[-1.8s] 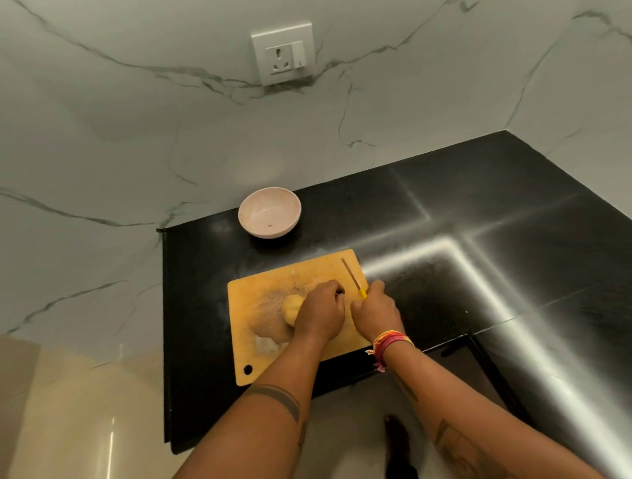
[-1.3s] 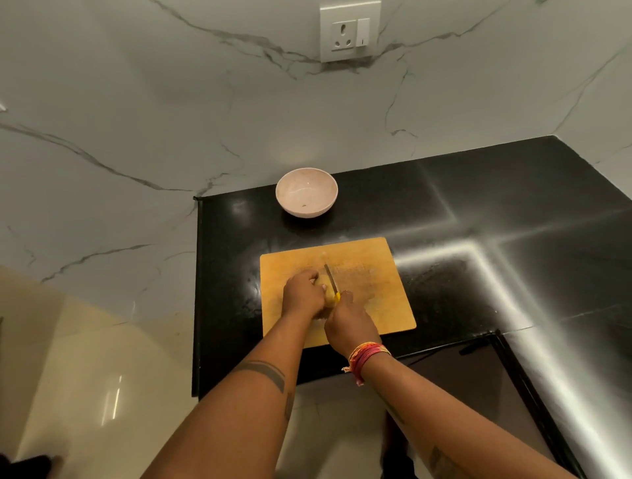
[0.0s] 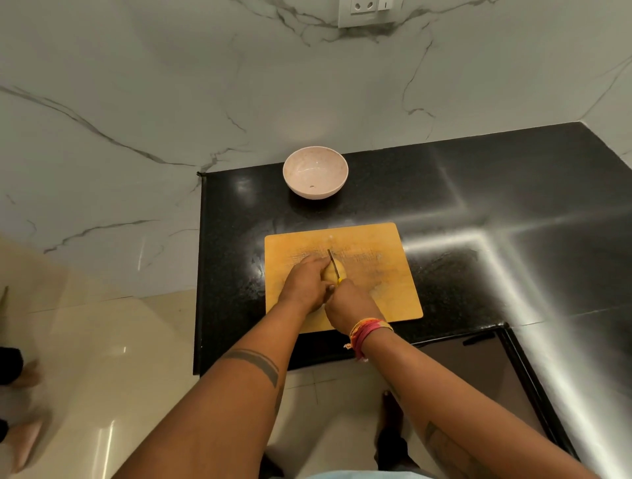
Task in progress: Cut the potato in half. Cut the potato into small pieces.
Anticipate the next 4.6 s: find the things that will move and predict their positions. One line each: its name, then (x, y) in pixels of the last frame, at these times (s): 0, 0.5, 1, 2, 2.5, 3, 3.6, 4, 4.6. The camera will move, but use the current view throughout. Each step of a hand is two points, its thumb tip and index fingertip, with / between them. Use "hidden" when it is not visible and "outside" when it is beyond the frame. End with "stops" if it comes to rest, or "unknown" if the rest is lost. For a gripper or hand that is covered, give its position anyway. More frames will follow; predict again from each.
small knife with yellow handle: (337, 271) (339, 286) (338, 285) (350, 290) (340, 284) (334, 277) (334, 279) (343, 301) (332, 275)
left hand: (329, 284)/(327, 255) (330, 283)/(324, 253) (328, 279)/(321, 251) (344, 279)/(332, 259) (322, 288)/(328, 265) (316, 277)/(322, 259) stops
right hand: (334, 295)/(336, 295) (339, 309)/(339, 316) (339, 314)/(340, 319) (348, 307)/(348, 318) (343, 304)/(346, 300) (340, 300)/(339, 290) (341, 307)/(340, 302) (349, 327)/(350, 330) (335, 297)/(336, 298)

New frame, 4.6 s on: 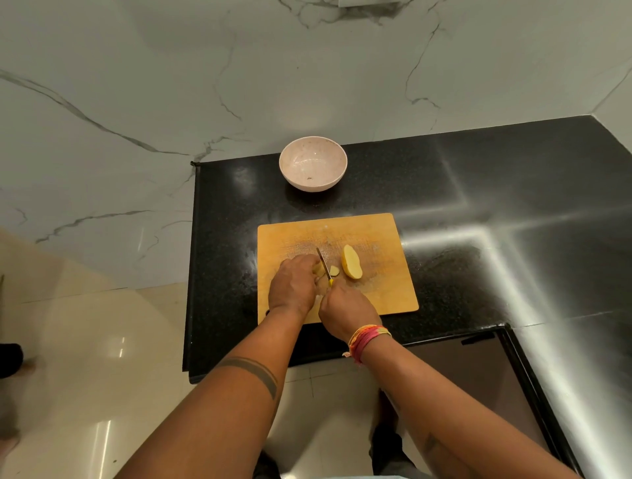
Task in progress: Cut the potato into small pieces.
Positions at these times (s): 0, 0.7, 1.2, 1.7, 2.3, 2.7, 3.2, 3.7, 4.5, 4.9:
small knife with yellow handle: (327, 272) (335, 296) (326, 275) (324, 273) (333, 291) (319, 267) (326, 287) (328, 285) (321, 282) (334, 294)
right hand: (330, 294)/(331, 295) (342, 325)/(343, 328) (330, 299)/(331, 302) (326, 299)/(324, 299) (339, 316)/(339, 322) (324, 291)/(322, 297) (332, 318)/(333, 315) (334, 309)/(334, 314) (328, 307)/(323, 306) (339, 321)/(341, 328)

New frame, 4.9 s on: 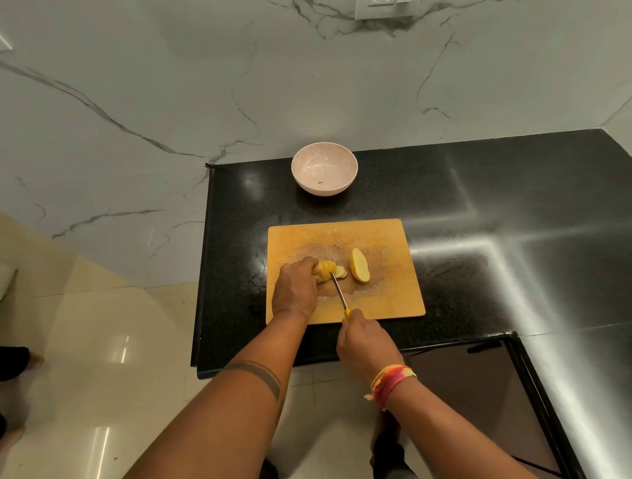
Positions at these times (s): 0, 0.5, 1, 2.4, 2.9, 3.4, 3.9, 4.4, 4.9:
small knife with yellow handle: (342, 295) (322, 271) (336, 304) (322, 281) (317, 277) (325, 290) (315, 278) (325, 293) (314, 284)
left hand: (315, 273)/(316, 261) (312, 276)/(321, 272) (313, 275)/(314, 260) (309, 277)/(312, 267) (309, 277)/(312, 267) (305, 278)/(309, 269) stops
right hand: (346, 323)/(348, 329) (328, 296)/(324, 302) (342, 331)/(345, 336) (328, 306)/(327, 308) (325, 306)/(320, 306) (331, 314)/(332, 318) (323, 305)/(320, 309) (330, 319)/(332, 325) (323, 312)/(319, 313)

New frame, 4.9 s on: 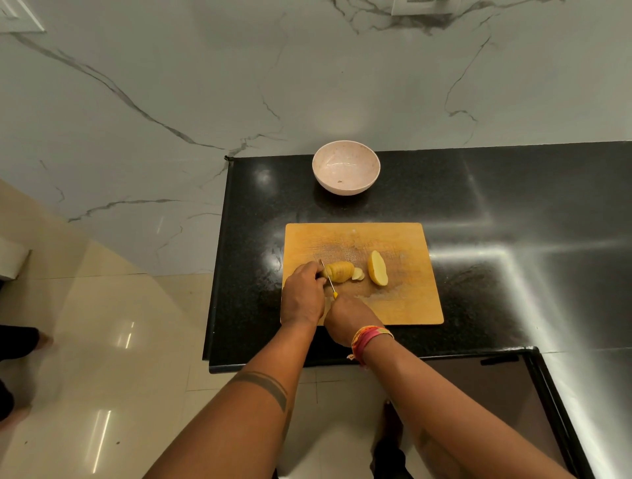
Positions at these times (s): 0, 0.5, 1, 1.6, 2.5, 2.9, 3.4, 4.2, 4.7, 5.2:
small knife with yellow handle: (331, 284) (340, 296) (330, 287) (346, 312) (344, 306) (338, 299) (328, 295) (332, 306) (320, 291) (339, 302)
left hand: (322, 279)/(324, 272) (318, 276)/(321, 270) (316, 277)/(322, 273) (319, 278)/(322, 265) (318, 293)/(322, 285) (318, 291)/(319, 278) (317, 290)/(318, 281) (311, 289)/(315, 281) (309, 288)/(313, 285) (321, 292)/(317, 279)
right hand: (339, 313)/(335, 314) (345, 321)/(347, 328) (336, 309)/(338, 317) (352, 336)/(356, 347) (345, 328)/(348, 338) (343, 324)/(344, 326) (337, 329)/(333, 287) (347, 349)/(343, 303) (332, 330)/(326, 287) (350, 346)/(349, 300)

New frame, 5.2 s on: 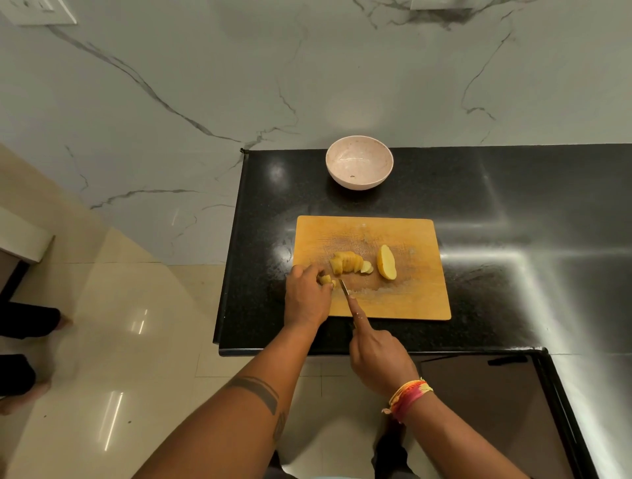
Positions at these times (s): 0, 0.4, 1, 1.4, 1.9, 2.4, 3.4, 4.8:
small knife with yellow handle: (347, 292) (353, 293) (341, 289) (336, 291) (330, 281) (329, 286) (327, 260) (344, 275)
small potato end piece: (325, 279) (329, 279) (324, 279) (323, 279) (322, 279) (324, 280) hidden (339, 284)
left hand: (330, 283)/(326, 270) (339, 280)/(331, 269) (325, 281)/(321, 267) (323, 283)/(321, 268) (321, 283)/(321, 273) (322, 280)/(322, 276) (317, 252)/(319, 241) (335, 276)/(332, 263)
right hand: (356, 336)/(357, 291) (360, 331)/(361, 289) (349, 330)/(348, 289) (342, 332)/(344, 290) (339, 325)/(338, 281) (339, 334)/(338, 288) (333, 303)/(335, 263) (353, 320)/(353, 276)

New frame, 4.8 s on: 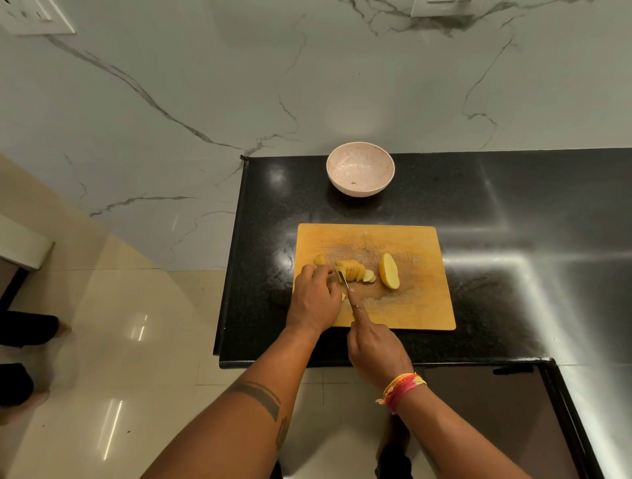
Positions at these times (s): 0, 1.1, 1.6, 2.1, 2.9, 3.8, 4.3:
small knife with yellow handle: (347, 285) (342, 298) (336, 292) (344, 310) (339, 312) (347, 299) (338, 300)
small potato end piece: (342, 294) (333, 293) (330, 294) stops
left hand: (337, 286)/(334, 272) (337, 298)/(332, 275) (331, 296)/(329, 282) (333, 298)/(327, 282) (329, 297)/(326, 288) (327, 298)/(325, 275) (327, 294)/(324, 278)
right hand: (356, 331)/(356, 287) (352, 341)/(351, 298) (347, 335)/(345, 291) (355, 358)/(356, 312) (352, 364)/(350, 315) (353, 347)/(354, 303) (345, 347)/(347, 303)

